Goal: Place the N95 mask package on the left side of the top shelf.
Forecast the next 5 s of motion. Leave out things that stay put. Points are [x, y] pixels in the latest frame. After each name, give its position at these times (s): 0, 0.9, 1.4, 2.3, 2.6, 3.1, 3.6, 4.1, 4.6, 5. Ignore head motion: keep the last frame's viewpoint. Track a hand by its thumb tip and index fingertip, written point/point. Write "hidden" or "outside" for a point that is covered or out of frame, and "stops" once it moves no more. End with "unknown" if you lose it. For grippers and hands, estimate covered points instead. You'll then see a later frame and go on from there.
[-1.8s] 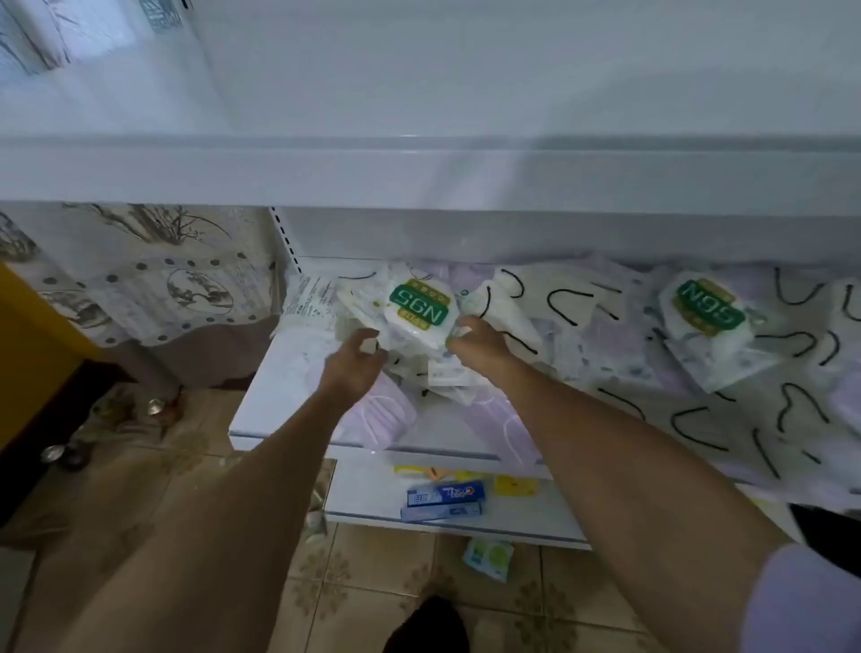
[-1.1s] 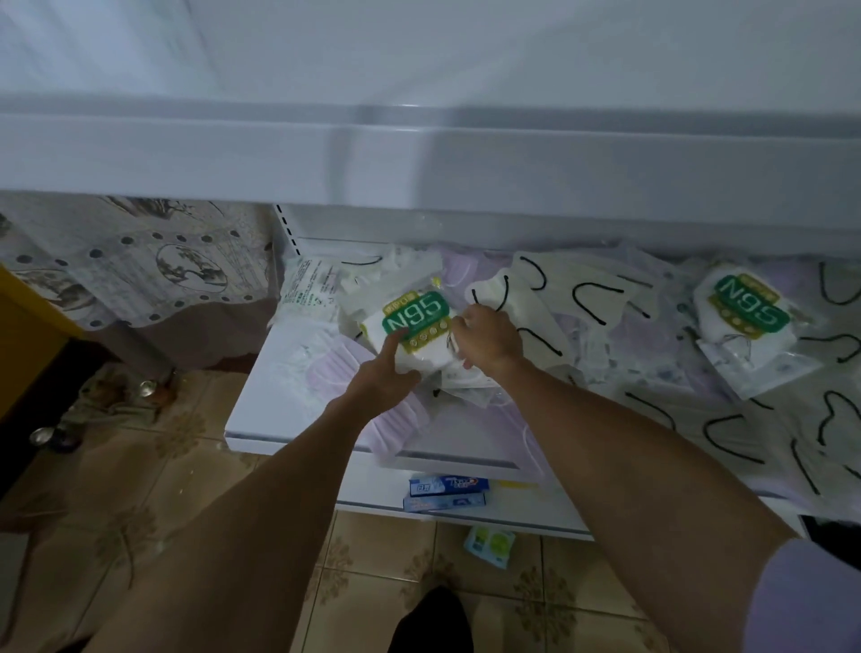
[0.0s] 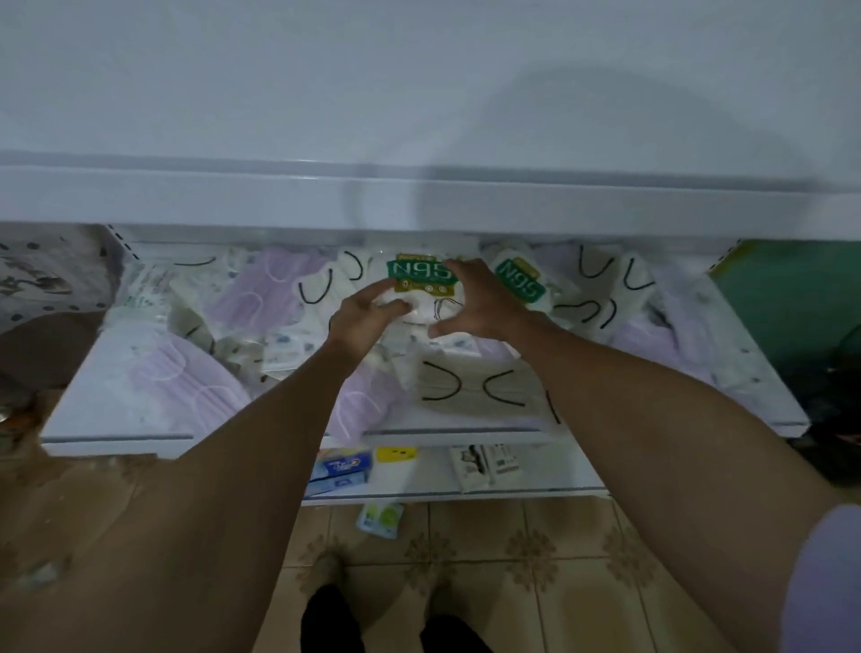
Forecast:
N95 mask package with green label: [421, 285] [377, 362] [381, 373] [46, 414] outside outside outside outside outside outside
N95 mask package with green label: [519, 280] [514, 281] [432, 290] [48, 385] outside outside outside outside outside outside
left hand: [413, 301]/[400, 278] [359, 385]/[351, 360] [343, 358]/[325, 350] outside outside outside outside outside outside outside
right hand: [425, 335]/[442, 259] [506, 302]/[527, 302] [465, 325]/[459, 294] [55, 416]/[108, 314] outside outside outside outside outside outside

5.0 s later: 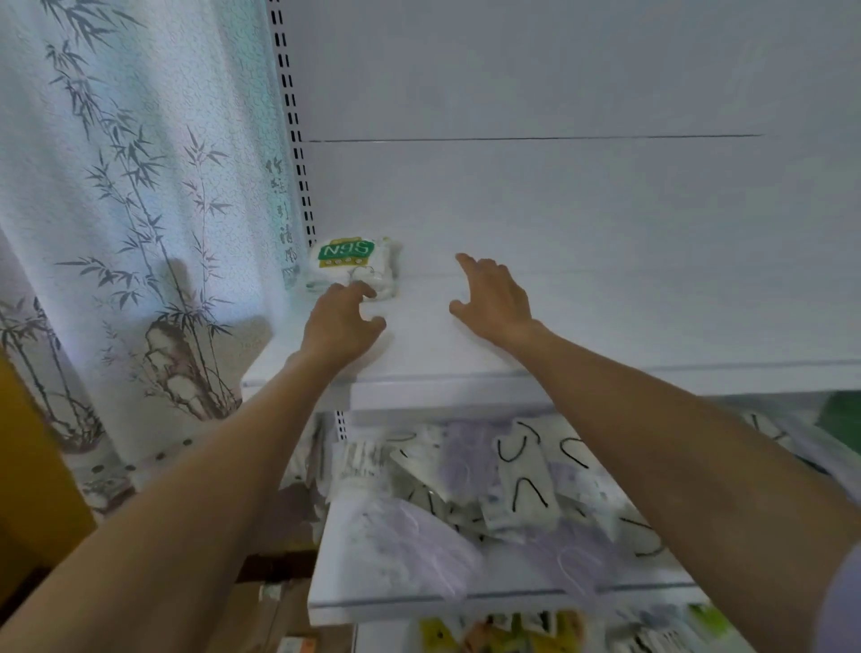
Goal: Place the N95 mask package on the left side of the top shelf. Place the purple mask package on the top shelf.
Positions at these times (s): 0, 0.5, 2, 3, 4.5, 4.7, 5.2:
purple mask packages: [424, 543] [424, 543] [424, 543] [419, 531] [425, 550] [415, 556] [430, 571]
left hand: [381, 314]/[371, 291] [493, 452]/[487, 422] [497, 575]/[485, 558] [438, 552]/[442, 565] [417, 530]/[413, 552] [411, 558]/[405, 557] [435, 559]/[423, 562]
right hand: [453, 298]/[461, 252] [598, 417]/[594, 361] [570, 531]/[565, 516] [469, 545]/[449, 533] [463, 546]/[450, 564] [464, 536]/[450, 527] [472, 545]/[452, 547]

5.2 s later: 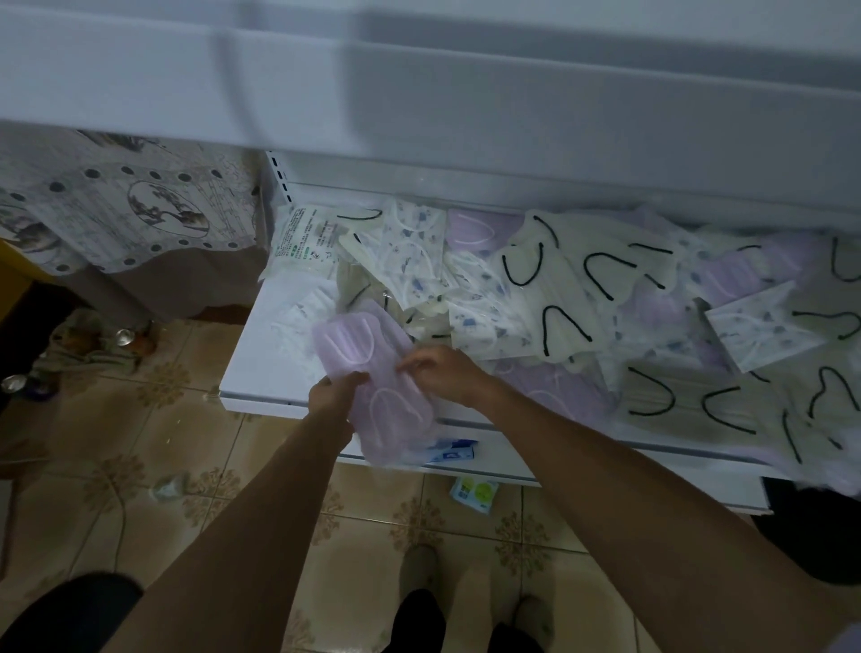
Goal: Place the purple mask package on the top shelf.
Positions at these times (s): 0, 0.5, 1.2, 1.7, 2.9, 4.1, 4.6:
purple mask packages: [374, 381] [442, 445] [487, 441] [498, 473] outside outside outside
left hand: [370, 379]/[359, 376] [450, 442]/[436, 433] [467, 445]/[462, 446] [504, 498]/[488, 486] unknown
right hand: [419, 373]/[395, 369] [562, 446]/[559, 399] [527, 484]/[525, 412] [544, 446]/[580, 402] unknown

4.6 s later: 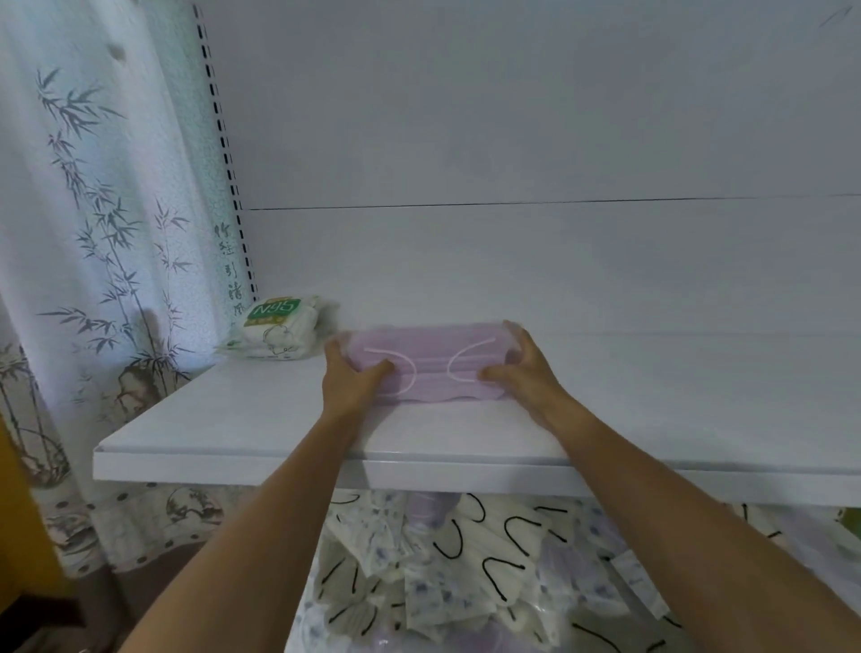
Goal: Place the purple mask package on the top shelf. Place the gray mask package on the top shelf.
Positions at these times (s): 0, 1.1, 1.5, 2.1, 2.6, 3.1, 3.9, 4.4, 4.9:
purple mask packages: [430, 362] [428, 351] [390, 348] [375, 337] [382, 338] stops
left hand: [392, 366]/[349, 342] [348, 357]/[335, 330] [336, 379]/[337, 351] [352, 361]/[353, 350] [426, 383]/[423, 370] [692, 516]/[697, 501] outside/[557, 646] outside/[570, 617] outside/[605, 636]
right hand: [477, 375]/[501, 321] [511, 355]/[515, 304] [420, 373]/[441, 326] [406, 350]/[425, 313] [532, 371]/[527, 327] [797, 466]/[783, 418] outside/[685, 639] outside/[714, 609] outside/[699, 640]

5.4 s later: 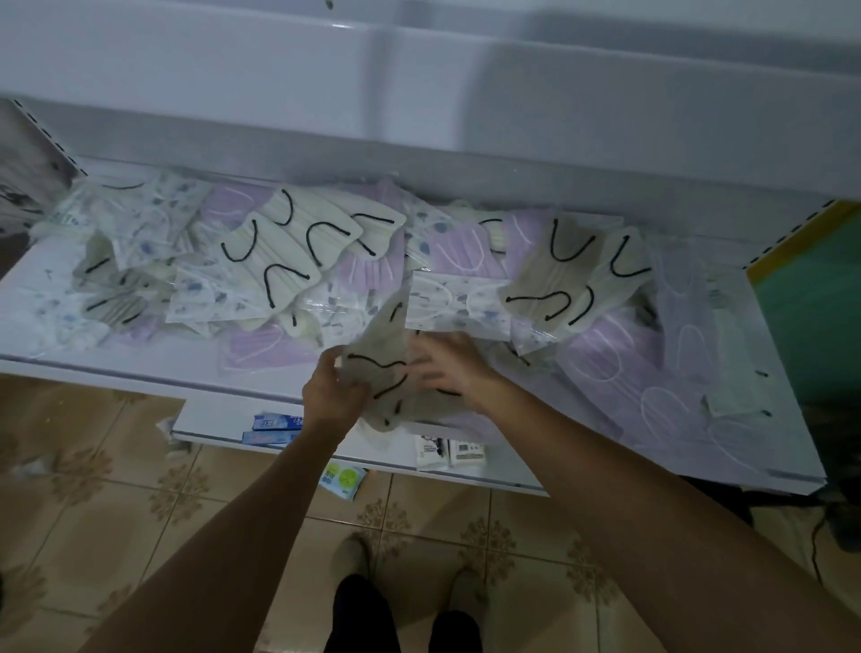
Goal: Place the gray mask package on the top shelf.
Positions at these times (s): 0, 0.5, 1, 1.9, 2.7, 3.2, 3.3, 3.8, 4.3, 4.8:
gray mask packages with black loops: [397, 374] [394, 359] [364, 361] outside hidden outside outside outside outside outside
left hand: [367, 379]/[347, 346] [342, 350]/[319, 324] [309, 368]/[293, 352] unknown
right hand: [410, 336]/[405, 342] [464, 352]/[450, 327] [474, 370]/[479, 340] outside/[62, 267] unknown

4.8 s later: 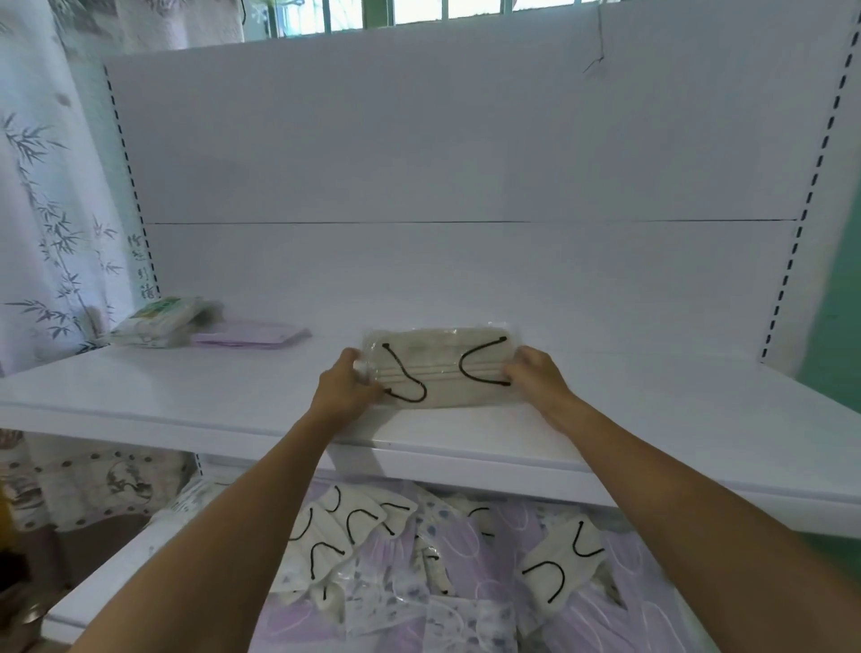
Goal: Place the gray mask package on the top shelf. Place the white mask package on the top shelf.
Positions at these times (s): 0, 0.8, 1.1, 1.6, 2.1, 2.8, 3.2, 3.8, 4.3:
gray mask packages with black loops: [441, 366] [347, 342] [345, 338] [347, 340] [347, 340] [347, 340] hidden hidden hidden
left hand: [384, 383]/[363, 356] [308, 354]/[306, 342] [296, 338]/[299, 338] [296, 355]/[301, 344] [367, 422]/[375, 407] outside/[400, 641] [315, 615]/[319, 582] [300, 580]/[307, 562] [320, 585]/[332, 574]
right hand: [506, 372]/[515, 368] [361, 359]/[388, 348] [361, 353]/[387, 338] [391, 348]/[428, 328] [458, 397]/[480, 381] outside/[515, 641] [399, 589]/[403, 574] [376, 533]/[381, 542] [352, 538]/[370, 537]

